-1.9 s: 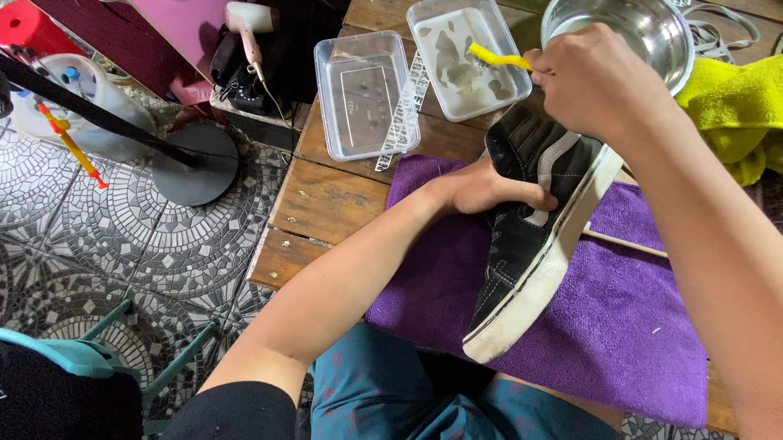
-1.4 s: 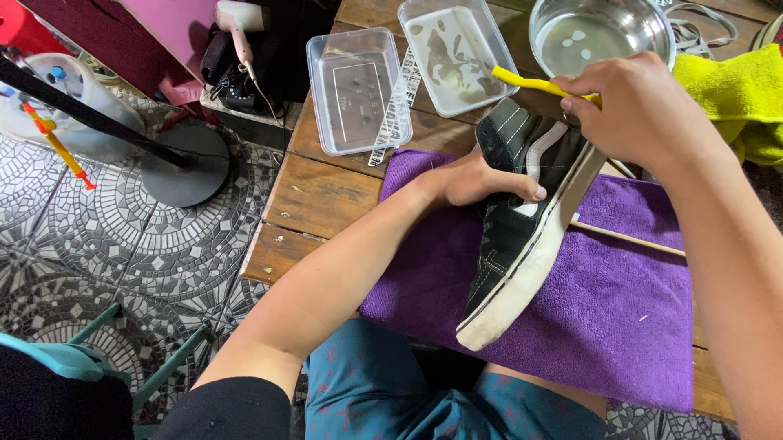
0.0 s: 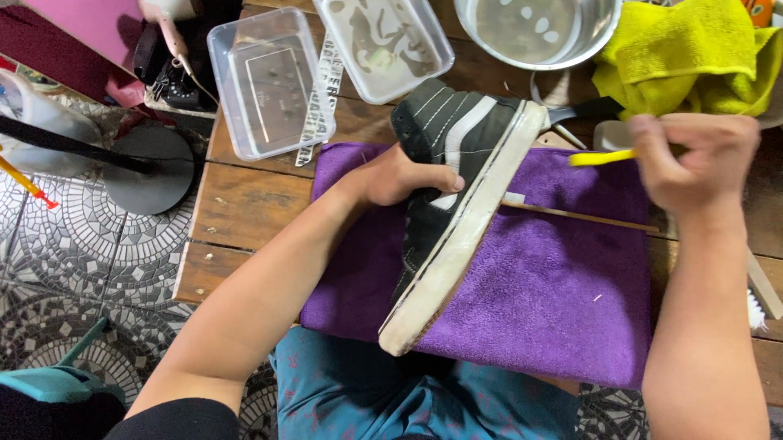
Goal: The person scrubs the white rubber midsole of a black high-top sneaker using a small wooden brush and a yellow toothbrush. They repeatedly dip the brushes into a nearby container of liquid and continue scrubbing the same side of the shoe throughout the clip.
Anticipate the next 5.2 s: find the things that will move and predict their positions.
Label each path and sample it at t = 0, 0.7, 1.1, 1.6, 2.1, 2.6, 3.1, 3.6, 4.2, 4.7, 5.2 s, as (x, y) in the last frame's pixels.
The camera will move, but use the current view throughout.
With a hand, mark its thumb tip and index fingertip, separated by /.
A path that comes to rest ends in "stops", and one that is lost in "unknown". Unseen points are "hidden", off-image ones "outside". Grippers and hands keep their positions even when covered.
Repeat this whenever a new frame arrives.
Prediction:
yellow toothbrush-style brush: (636, 154) (591, 163) (565, 147) (528, 179) (536, 168) (568, 126) (558, 173) (571, 153) (575, 124) (543, 188) (555, 151)
left hand: (458, 186)/(445, 184) (459, 189)/(449, 189) (466, 194)/(461, 188) (461, 196)/(463, 185) (463, 194)/(467, 185) (462, 191)/(447, 193) (461, 190)/(447, 194) (465, 192)/(452, 197) (464, 190)/(445, 192) stops
right hand: (635, 115)/(666, 164) (592, 140)/(616, 176) (563, 108)/(603, 161) (521, 142)/(552, 169) (529, 140)/(576, 163) (577, 83)/(620, 127) (551, 164)/(529, 165) (556, 147)/(567, 151) (562, 112)/(574, 128) (550, 148)/(591, 196) (577, 112)/(606, 160)

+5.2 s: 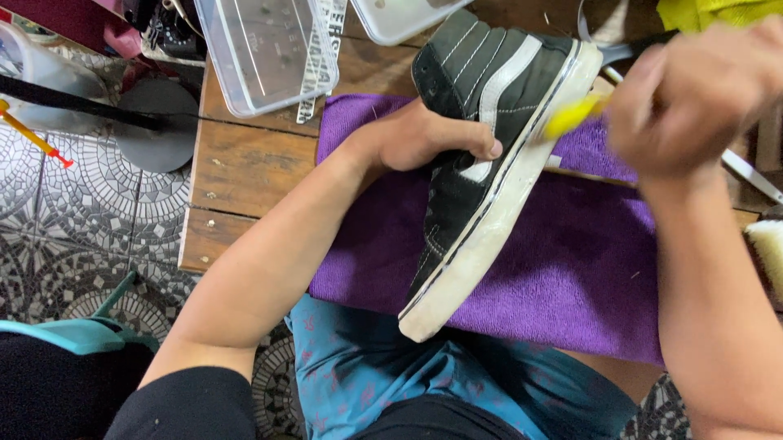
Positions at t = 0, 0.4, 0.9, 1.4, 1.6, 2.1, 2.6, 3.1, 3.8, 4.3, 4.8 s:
yellow toothbrush-style brush: (612, 103) (576, 172) (587, 133) (539, 221) (585, 158) (556, 194) (570, 161) (567, 157) (615, 83) (597, 132) (616, 90)
right hand: (649, 51)/(676, 115) (587, 130)/(618, 184) (600, 88)/(615, 134) (541, 176)/(578, 220) (592, 107)/(621, 158) (566, 151)/(585, 194) (581, 108)/(611, 157) (567, 108)/(613, 158) (647, 36)/(677, 97) (609, 92)/(650, 146) (631, 37)/(660, 107)

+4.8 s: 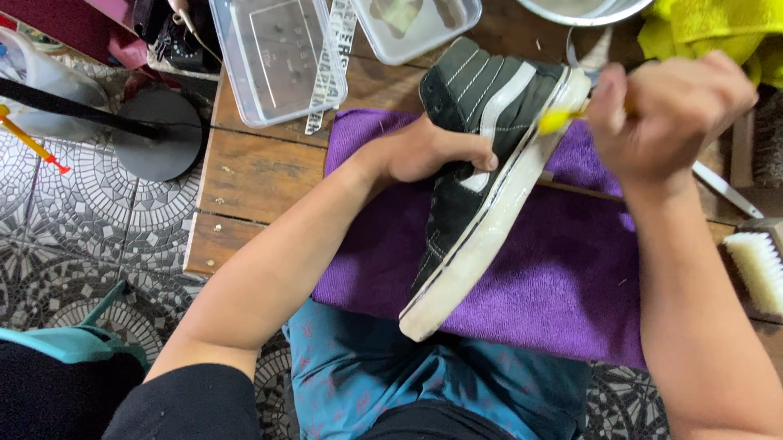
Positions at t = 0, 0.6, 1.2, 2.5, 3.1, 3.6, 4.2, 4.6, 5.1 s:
yellow toothbrush-style brush: (602, 111) (593, 120) (600, 120) (632, 84) (606, 121) (601, 122) (619, 106) (614, 98) (619, 95)
left hand: (492, 164)/(476, 171) (495, 166)/(485, 162) (497, 164)/(471, 173) (498, 169)/(481, 176) (494, 165)/(495, 170) (497, 166)/(482, 170) (499, 167)/(483, 173) (500, 168)/(497, 157) (499, 165)/(502, 151)
right hand: (614, 64)/(642, 127) (590, 83)/(618, 134) (604, 79)/(636, 132) (630, 40)/(654, 109) (597, 80)/(643, 142) (607, 83)/(635, 136) (621, 61)/(647, 124) (622, 54)/(648, 123) (628, 52)/(657, 120)

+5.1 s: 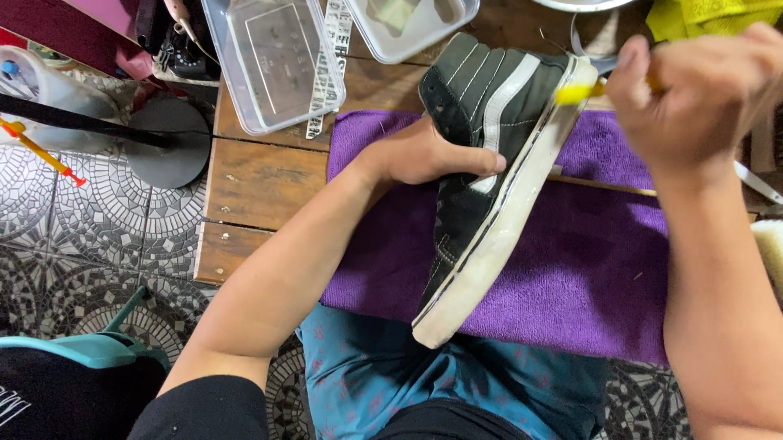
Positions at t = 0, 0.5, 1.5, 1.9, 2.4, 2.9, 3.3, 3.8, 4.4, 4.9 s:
yellow toothbrush-style brush: (624, 86) (646, 71) (630, 96) (654, 198) (605, 264) stops
small wooden toothbrush: (624, 188) (624, 188) (624, 188) (624, 188) (616, 193) (619, 140) (621, 127) (586, 166) (620, 134) (638, 97)
left hand: (500, 165)/(504, 150) (500, 170)/(505, 154) (499, 169)/(502, 157) (500, 172)/(501, 156) (503, 172)/(520, 137) (492, 167)/(482, 159) (493, 166)/(487, 156) (494, 165)/(484, 163) stops
right hand: (631, 40)/(666, 109) (650, 25)/(679, 104) (645, 53)/(670, 119) (633, 175)/(643, 195) (586, 214)/(608, 189) (611, 151)/(616, 144) (636, 125)/(637, 133) (591, 178)/(590, 181) (615, 142)/(622, 144) (630, 98)/(649, 103)

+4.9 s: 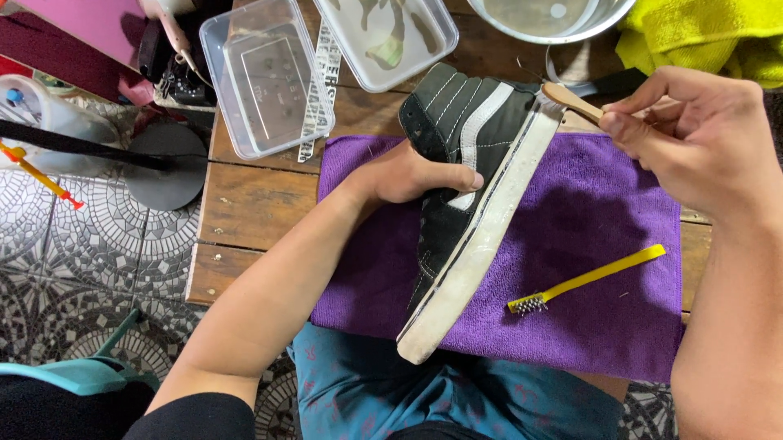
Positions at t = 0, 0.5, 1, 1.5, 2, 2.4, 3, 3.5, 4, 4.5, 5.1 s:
small wooden toothbrush: (607, 119) (599, 144) (542, 223) (582, 168) (522, 241) (574, 175) (565, 175) (588, 147) (610, 132) (569, 187) (586, 152)
left hand: (479, 183)/(464, 184) (477, 182)/(465, 174) (471, 182)/(447, 179) (473, 178)/(447, 175) (469, 180)/(438, 178) (471, 177)/(460, 186) (467, 177)/(450, 184) (466, 174)/(451, 183) (469, 175)/(451, 184) (468, 178)/(443, 182) (469, 177)/(450, 184)
right hand: (601, 119)/(618, 124) (591, 151)/(602, 147) (542, 233)/(547, 234) (577, 171)/(587, 169) (528, 249)/(527, 253) (577, 177)/(579, 176) (561, 183)/(567, 183) (581, 151)/(598, 148) (600, 133)/(612, 133) (568, 190)/(571, 195) (577, 153)/(590, 159)

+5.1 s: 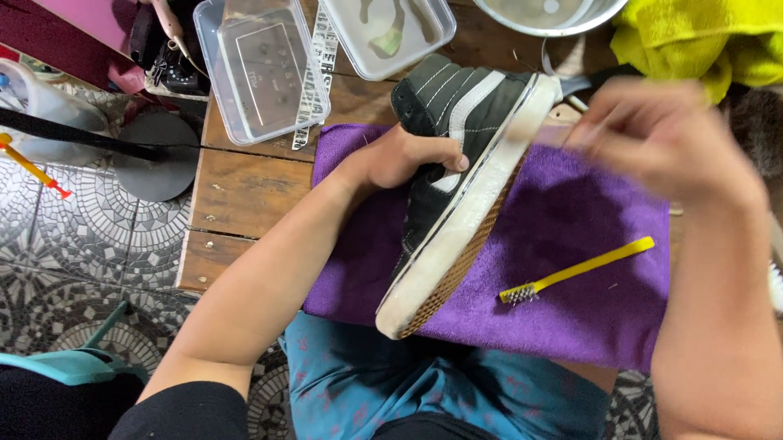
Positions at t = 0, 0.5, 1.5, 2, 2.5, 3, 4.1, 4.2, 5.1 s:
small wooden toothbrush: (580, 138) (522, 213) (500, 232) (542, 168) (517, 193) (524, 191) (621, 109) (605, 127) (599, 114)
left hand: (464, 164)/(444, 170) (457, 165)/(446, 172) (461, 163)/(435, 167) (462, 161)/(440, 166) (460, 161)/(451, 174) (460, 163)/(445, 174) (467, 173)/(461, 169) (472, 164)/(470, 155) (482, 162)/(498, 141)
right hand: (571, 140)/(584, 146) (521, 224)/(523, 223) (503, 245)/(499, 242) (538, 175)/(545, 177) (528, 204)/(526, 208) (525, 203)/(520, 204) (617, 108)/(638, 129) (588, 131)/(612, 143) (589, 117)/(597, 120)

